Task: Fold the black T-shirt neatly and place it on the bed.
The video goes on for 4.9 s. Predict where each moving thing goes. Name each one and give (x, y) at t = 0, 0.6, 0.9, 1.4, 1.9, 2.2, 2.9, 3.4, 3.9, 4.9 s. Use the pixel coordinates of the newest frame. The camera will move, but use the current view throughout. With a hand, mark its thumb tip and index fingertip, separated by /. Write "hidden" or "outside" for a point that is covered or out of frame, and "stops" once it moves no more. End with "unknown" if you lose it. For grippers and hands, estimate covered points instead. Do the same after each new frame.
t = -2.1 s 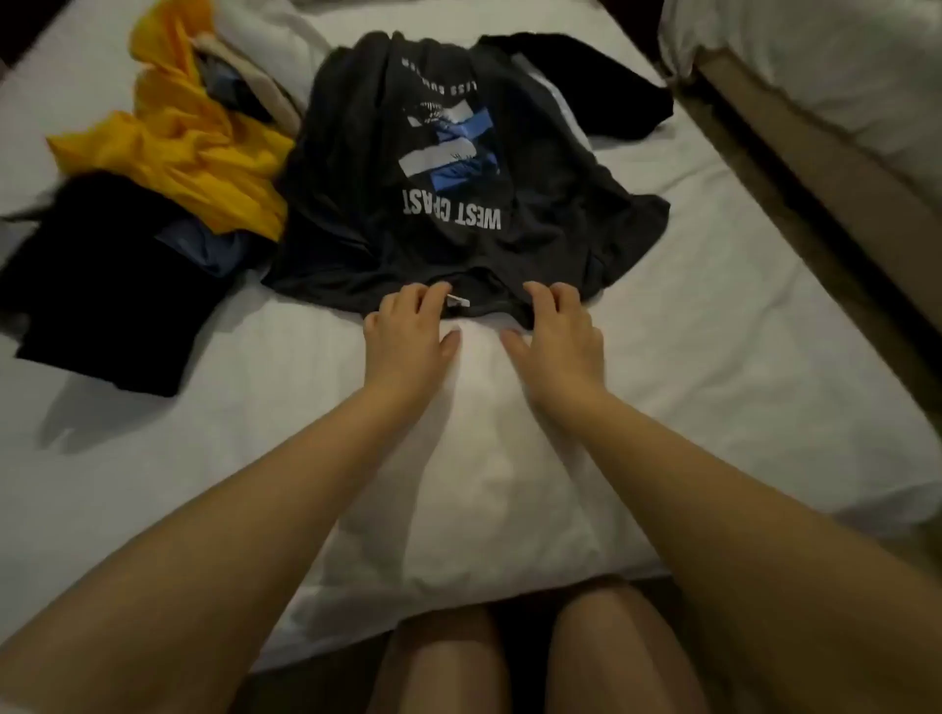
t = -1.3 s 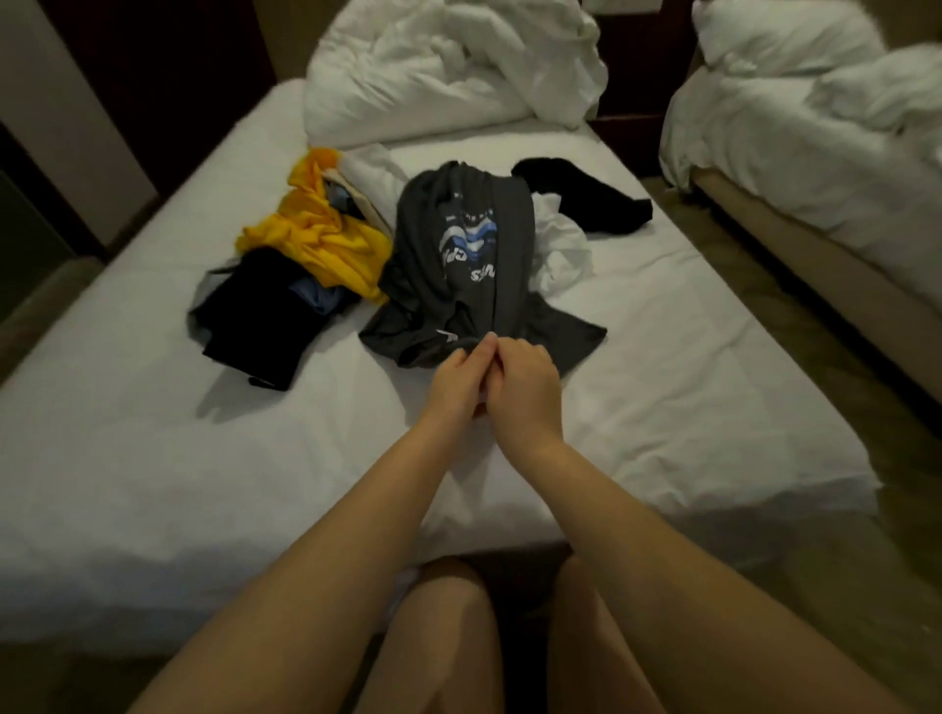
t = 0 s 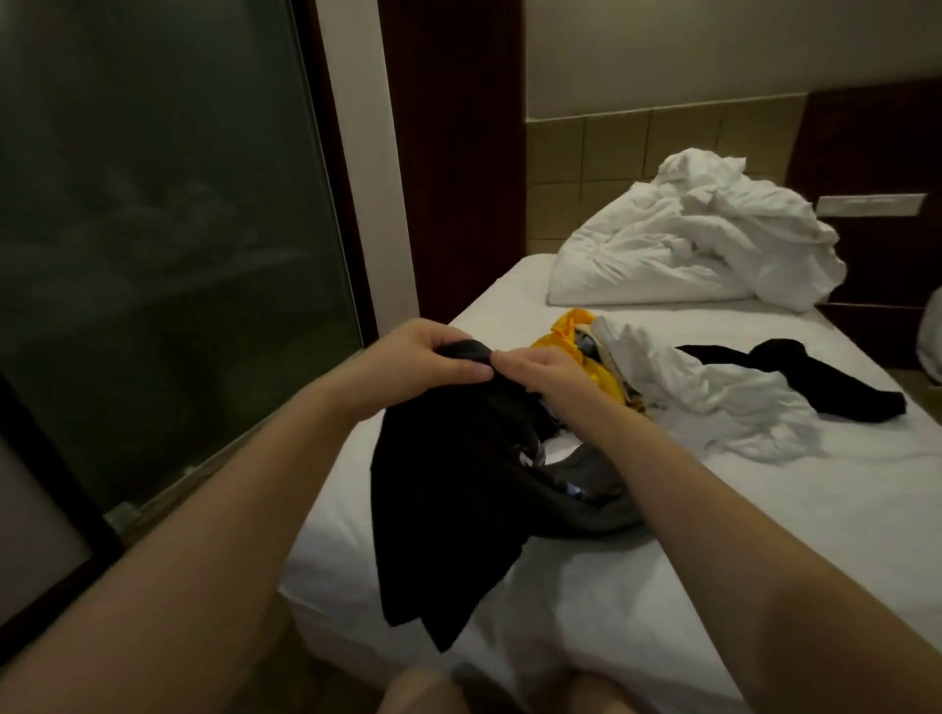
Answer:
black printed T-shirt: (464, 478) (502, 364) (524, 378) (642, 430) (647, 453) (663, 497) (648, 422) (663, 426) (656, 449) outside
left hand: (490, 370)/(501, 369) (467, 143)/(484, 144) (476, 171)/(483, 177) (538, 256)/(544, 270) (594, 272)/(595, 285) (602, 354)/(613, 355) (517, 323)/(515, 298) outside/(572, 2) (501, 29)/(482, 106) (828, 431)/(924, 510)
right hand: (486, 354)/(491, 389) (568, 320)/(568, 316) (661, 245)/(653, 234) (791, 256)/(775, 260) (890, 271)/(867, 263) (905, 330)/(882, 313) outside outside outside outside/(922, 485)

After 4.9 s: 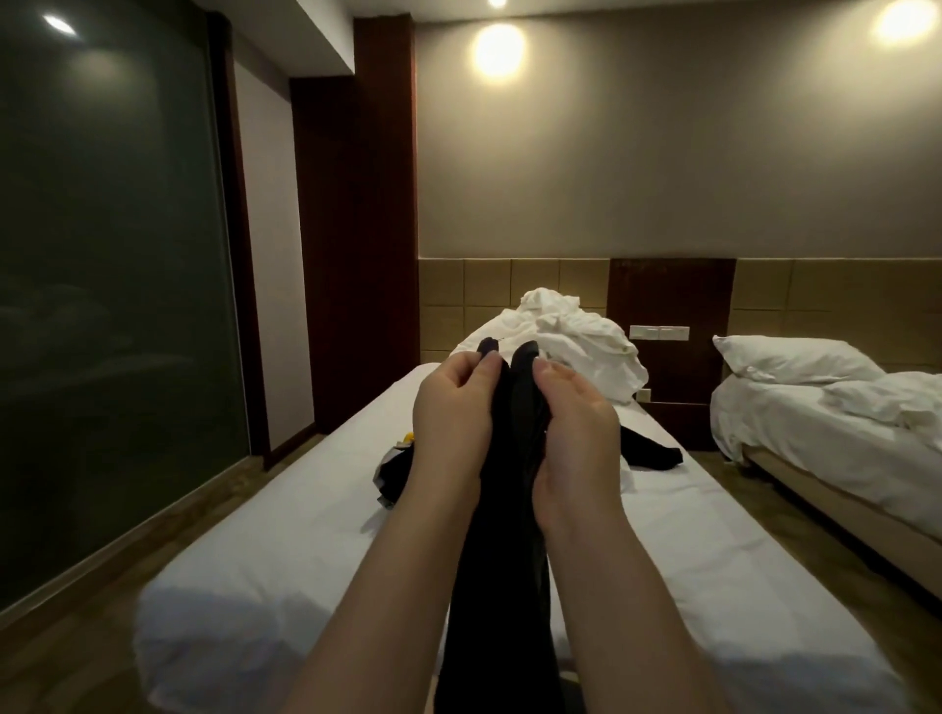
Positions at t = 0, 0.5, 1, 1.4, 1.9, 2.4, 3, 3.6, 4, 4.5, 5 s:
black printed T-shirt: (503, 552) (509, 592) (548, 606) (568, 586) (616, 577) (619, 517) (647, 482) (667, 472) (643, 419) (609, 313) (636, 298)
left hand: (497, 349)/(517, 364) (523, 359)/(529, 364) (572, 400)/(609, 396) (604, 401)/(639, 406) (618, 409)/(605, 386) (629, 363)/(622, 342) (646, 393)/(647, 393) (601, 413)/(604, 415) (572, 336)/(569, 341) (530, 218)/(522, 219) (550, 220)/(553, 234)
right hand: (531, 363)/(517, 359) (533, 371)/(503, 363) (565, 401)/(561, 371) (606, 393)/(629, 376) (618, 344)/(628, 346) (625, 269)/(630, 269) (618, 264)/(629, 257) (695, 288)/(678, 278) (728, 253)/(734, 248) (690, 153)/(696, 153) (671, 177)/(680, 197)

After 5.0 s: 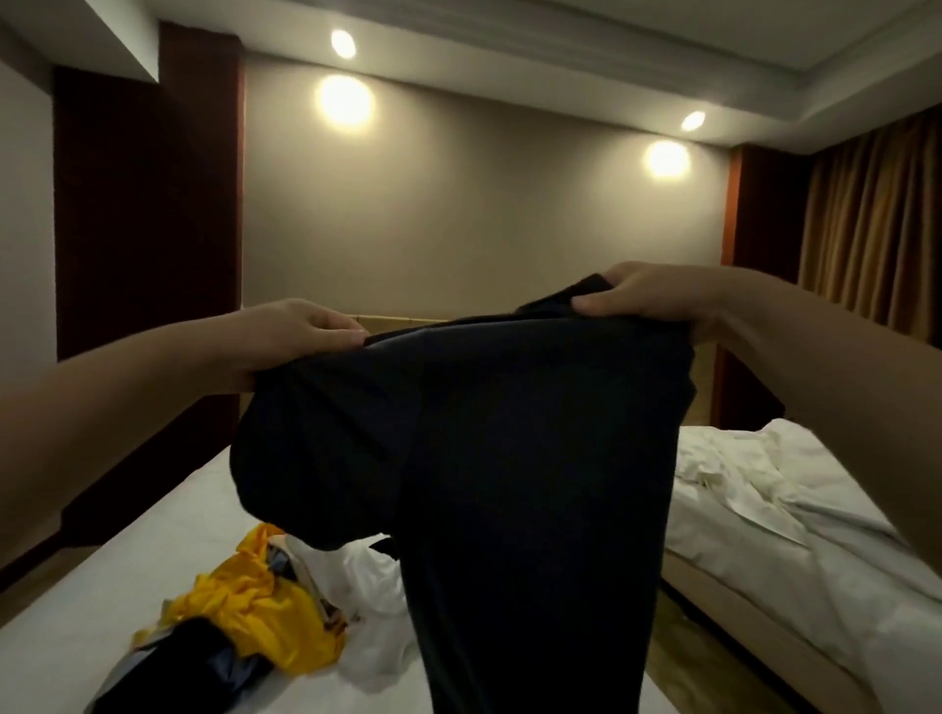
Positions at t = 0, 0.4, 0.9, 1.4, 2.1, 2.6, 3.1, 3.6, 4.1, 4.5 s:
black printed T-shirt: (508, 478) (473, 504) (466, 295) outside outside (491, 636) (489, 582) (489, 363) outside outside
left hand: (377, 342)/(383, 360) (382, 409)/(380, 415) (382, 245)/(391, 250) outside outside (308, 462)/(318, 448) (362, 363)/(364, 364) (389, 272)/(388, 273) outside outside
right hand: (554, 311)/(560, 330) (498, 381)/(508, 379) (540, 226)/(534, 223) outside outside (704, 398)/(676, 375) (619, 311)/(609, 303) (596, 213)/(582, 214) outside outside

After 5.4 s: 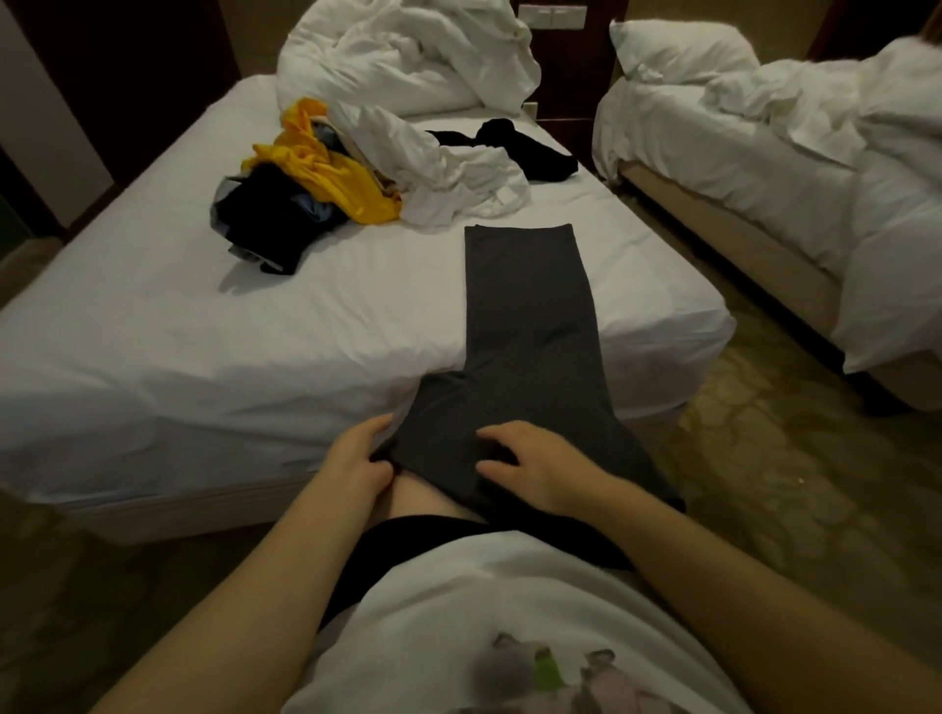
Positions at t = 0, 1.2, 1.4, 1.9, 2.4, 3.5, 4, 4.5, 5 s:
black printed T-shirt: (527, 383) (547, 382) (540, 378) (536, 343) (542, 264) (523, 302) (523, 295) (524, 283) (524, 288)
left hand: (415, 439)/(401, 409) (464, 484)/(488, 479) (466, 474)/(483, 470) (468, 401)/(483, 405) (496, 212)/(512, 202) (481, 243)/(506, 248) (510, 264)/(508, 267) (503, 303)/(492, 304) (473, 332)/(464, 326)
right hand: (475, 461)/(475, 425) (613, 558)/(586, 482) (597, 498)/(585, 482) (611, 397)/(605, 410) (603, 193)/(593, 205) (562, 223)/(559, 240) (576, 226)/(562, 245) (560, 308)/(565, 304) (573, 346)/(579, 342)

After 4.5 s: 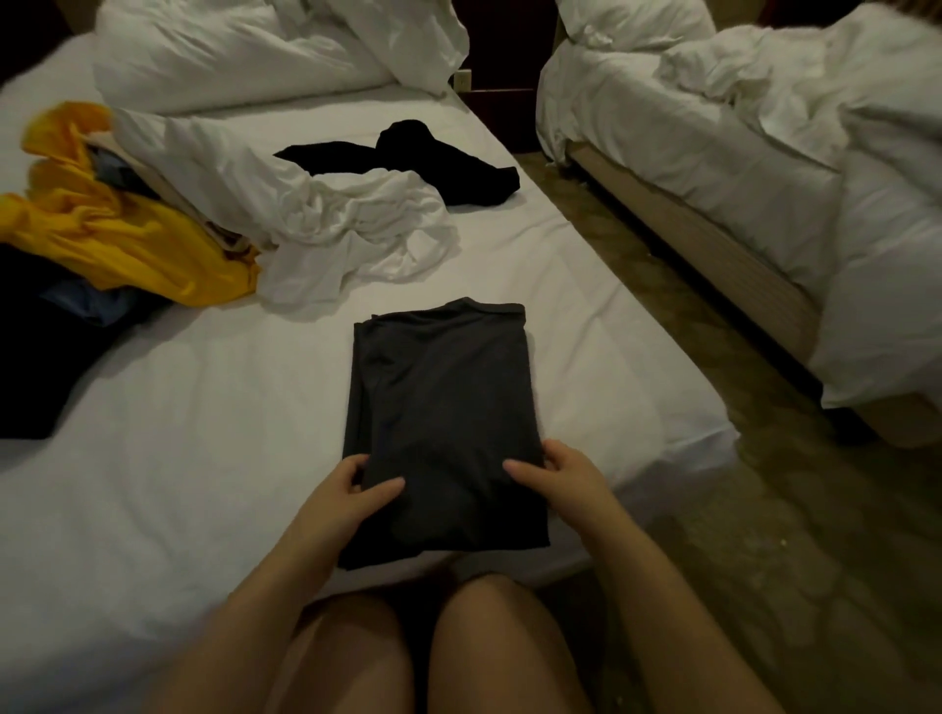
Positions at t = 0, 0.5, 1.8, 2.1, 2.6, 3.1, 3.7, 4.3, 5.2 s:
black printed T-shirt: (445, 427) (449, 424) (430, 485) (432, 456) (439, 398) (436, 435) (454, 384) (436, 433) (436, 442)
left hand: (411, 477)/(396, 466) (362, 537)/(349, 519) (290, 711)/(291, 642) (293, 625)/(292, 577) (373, 381)/(343, 300) (371, 428)/(319, 364) (383, 392)/(402, 353) (367, 441)/(357, 395) (372, 401)/(339, 412)
right hand: (503, 465)/(510, 451) (525, 537)/(534, 516) (558, 687)/(579, 664) (572, 591)/(589, 548) (510, 379)/(549, 314) (489, 427)/(555, 363) (530, 386)/(559, 349) (511, 435)/(541, 397) (483, 407)/(499, 401)

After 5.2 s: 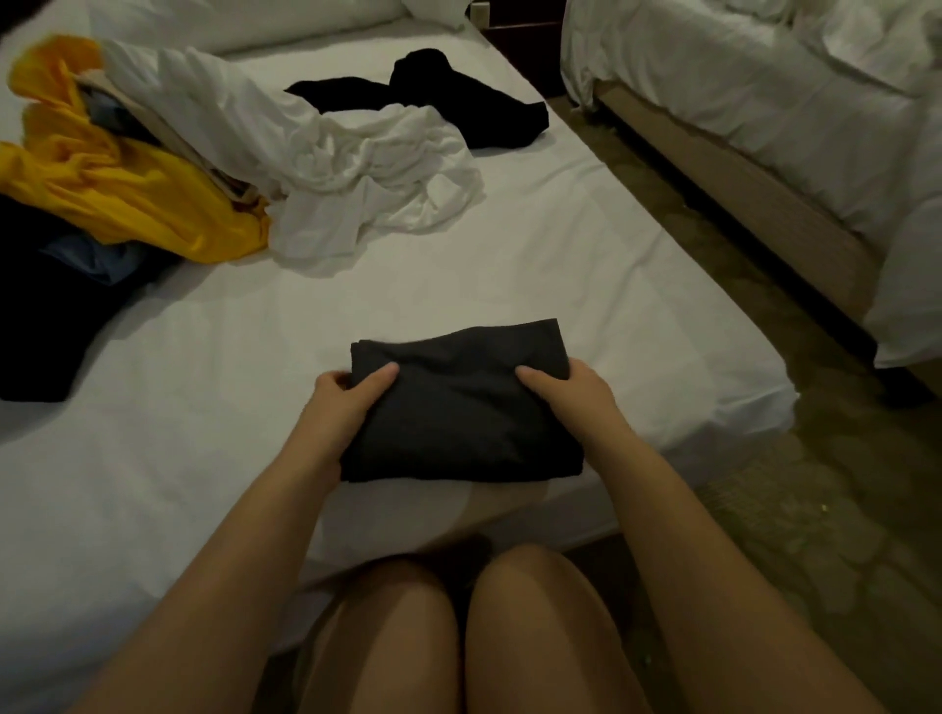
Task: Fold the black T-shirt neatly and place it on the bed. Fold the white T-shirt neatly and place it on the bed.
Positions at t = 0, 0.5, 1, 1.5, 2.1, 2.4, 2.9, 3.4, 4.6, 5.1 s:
black printed T-shirt: (462, 405) (594, 276) (611, 309) (589, 309) stops
white T-shirt: (324, 155) (324, 155) (324, 155) (324, 155) (324, 155) (323, 161) (268, 206) (236, 252) (279, 133) (193, 253)
left hand: (395, 359)/(361, 373) (514, 192)/(512, 183) (508, 289)/(481, 247) (303, 398)/(302, 371) (197, 334)/(177, 298) (200, 331)/(188, 306) (235, 412)/(213, 350) (318, 386)/(319, 384) unknown
right hand: (515, 365)/(531, 360) (682, 232)/(698, 218) (600, 285)/(609, 247) (455, 343)/(482, 284) (308, 262)/(329, 232) (306, 251)/(317, 250) (320, 379)/(312, 400) (314, 354)/(306, 400) outside (217, 31)/outside

